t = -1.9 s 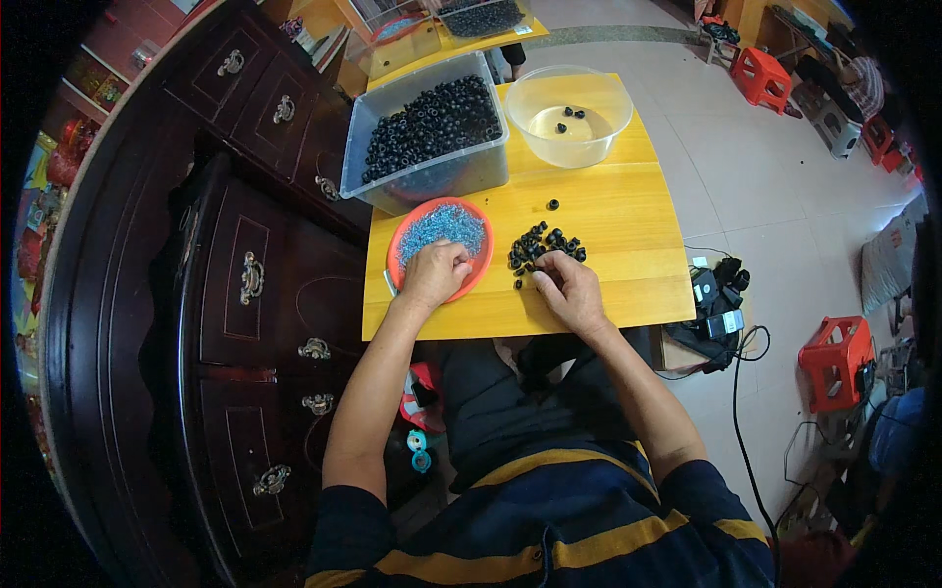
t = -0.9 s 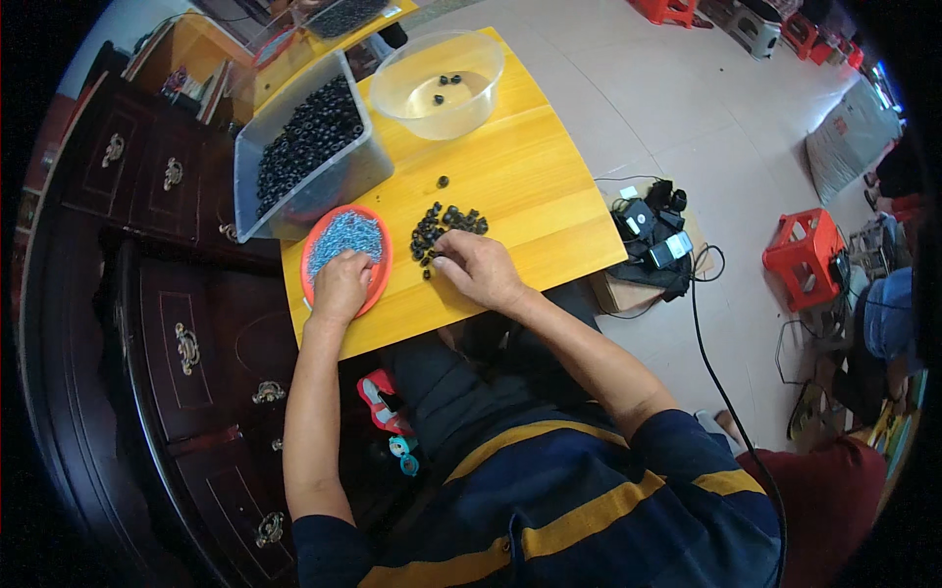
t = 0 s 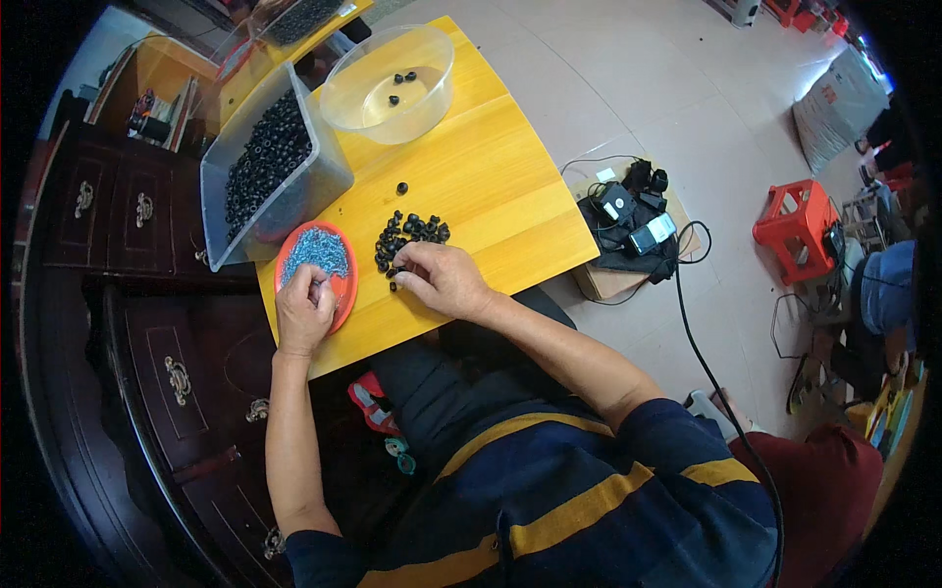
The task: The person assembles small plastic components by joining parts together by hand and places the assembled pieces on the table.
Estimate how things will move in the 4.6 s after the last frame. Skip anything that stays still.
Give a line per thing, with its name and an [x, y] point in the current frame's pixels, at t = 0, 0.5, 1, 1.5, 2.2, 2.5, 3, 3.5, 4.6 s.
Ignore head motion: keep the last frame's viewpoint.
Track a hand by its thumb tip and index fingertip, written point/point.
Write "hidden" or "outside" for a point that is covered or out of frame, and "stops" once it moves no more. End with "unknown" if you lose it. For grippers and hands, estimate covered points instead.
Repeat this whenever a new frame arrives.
black plastic cap: hidden [428, 270] [424, 290] [432, 283] [436, 290] [438, 288] [434, 274] [439, 265] [450, 260]
small black plastic insert: [393, 287] [393, 287] [393, 287] [393, 287] hidden hidden hidden hidden [419, 283]
tiny blue pin: hidden [389, 290] [409, 296] [420, 295] hidden hidden hidden hidden hidden
left hand: [324, 284]/[321, 282] [383, 302]/[383, 291] [402, 300]/[398, 293] [414, 306]/[412, 299] [426, 299]/[421, 290] [430, 297]/[427, 288] [420, 278]/[423, 263] [425, 268]/[430, 258] [423, 290]/[416, 275]
right hand: [403, 278]/[406, 266] [431, 274]/[423, 264] [429, 294]/[423, 281] [436, 292]/[427, 275] [442, 289]/[436, 284] [446, 282]/[439, 281] [442, 264]/[437, 268] [449, 254]/[447, 260] [461, 252]/[441, 252]

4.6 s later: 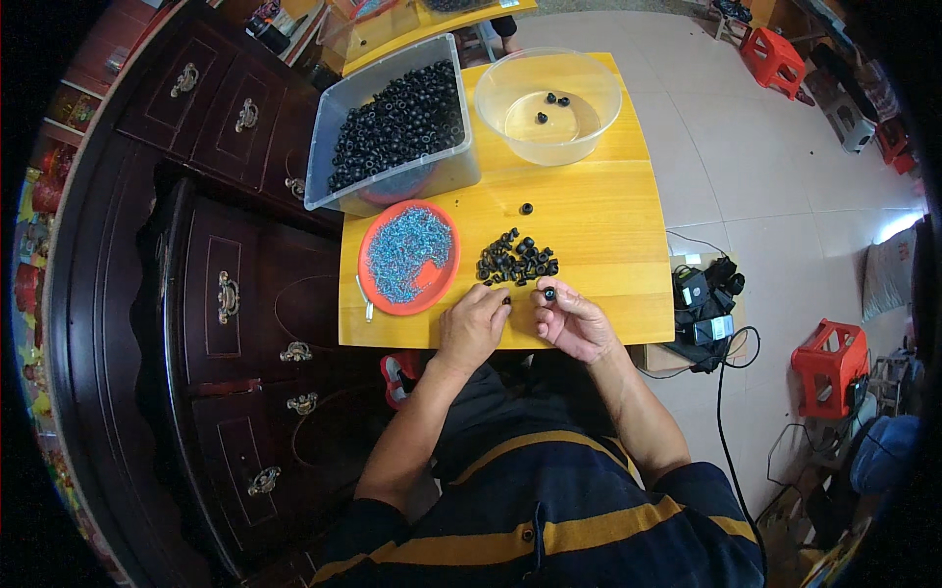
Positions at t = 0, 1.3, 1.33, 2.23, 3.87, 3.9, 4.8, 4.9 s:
black plastic cap: [549, 294] [506, 336] [505, 336] [492, 360] [487, 394] [488, 396] [483, 397] [480, 397]
small black plastic insert: [506, 300] [496, 339] [495, 340] [487, 363] [481, 397] [481, 397] hidden hidden
left hand: [507, 307]/[506, 292] [492, 347]/[485, 336] [491, 348]/[484, 337] [483, 370]/[477, 366] [489, 406]/[484, 379] stops
right hand: [561, 292]/[543, 283] [517, 333]/[507, 327] [516, 334]/[507, 327] [503, 352]/[495, 350] [496, 390]/[483, 384] [497, 392]/[483, 387] [494, 392]/[478, 390] [489, 389]/[477, 389]

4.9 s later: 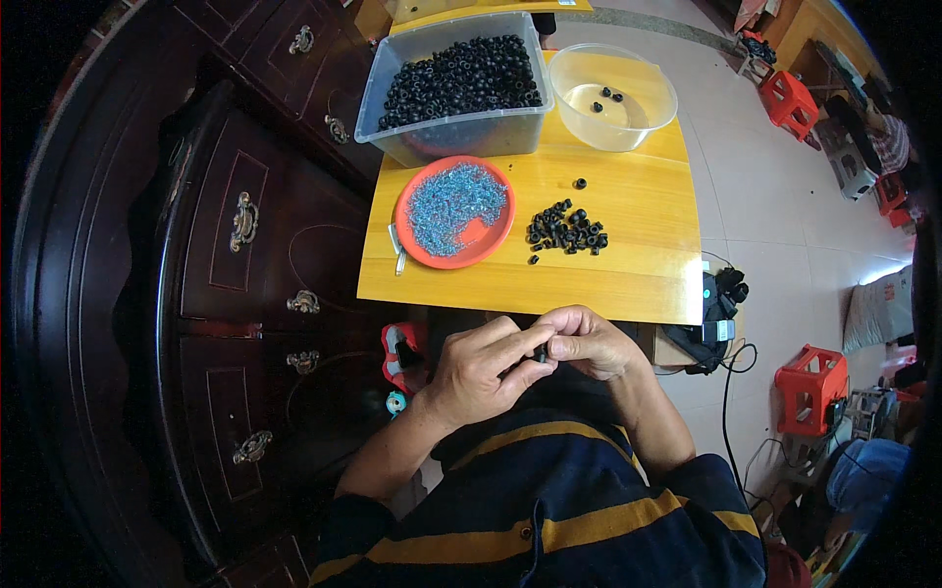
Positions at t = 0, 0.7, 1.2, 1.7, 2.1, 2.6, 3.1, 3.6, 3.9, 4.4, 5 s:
black plastic cap: [542, 353] [529, 328] [532, 340] [535, 355] [543, 363] [539, 371] [534, 380] [529, 402] [526, 424] [537, 422] [520, 391]
left hand: [548, 369]/[556, 325] [530, 342]/[516, 337] [537, 354]/[525, 334] [548, 374]/[551, 328] [551, 379]/[557, 334] [556, 414]/[563, 374] [548, 406]/[554, 359] [540, 428]/[542, 391] [535, 453]/[540, 419] [550, 454]/[553, 417] [530, 411]/[530, 374]
right hand: [553, 344]/[534, 346] [537, 329]/[523, 320] [542, 333]/[528, 336] [548, 348]/[528, 351] [560, 360]/[530, 358] [561, 422]/[551, 408] [557, 378]/[537, 373] [544, 415]/[526, 397] [544, 439]/[522, 419] [550, 433]/[537, 420] [529, 398]/[528, 387]

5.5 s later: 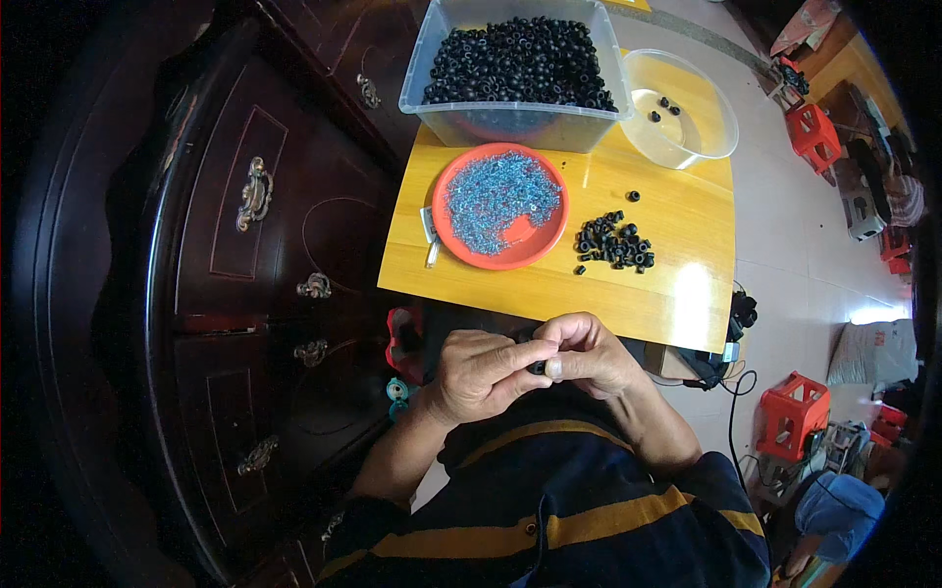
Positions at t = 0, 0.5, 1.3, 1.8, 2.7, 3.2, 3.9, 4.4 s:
black plastic cap: [537, 366] [534, 345] [679, 96] [667, 106] stops
left hand: [552, 378]/[552, 343] [551, 357]/[552, 307] [507, 360]/[508, 349] [488, 355]/[486, 348] [483, 352]/[482, 345] [478, 352]/[476, 346] [482, 350]/[480, 342] [493, 239]/[488, 235]
right hand: [546, 367]/[542, 360] [543, 339]/[533, 334] [709, 106]/[713, 89] [801, 341]/[830, 302] [816, 308]/[836, 291] [828, 360]/[850, 330] [818, 326]/[835, 299] [783, 343]/[804, 325]

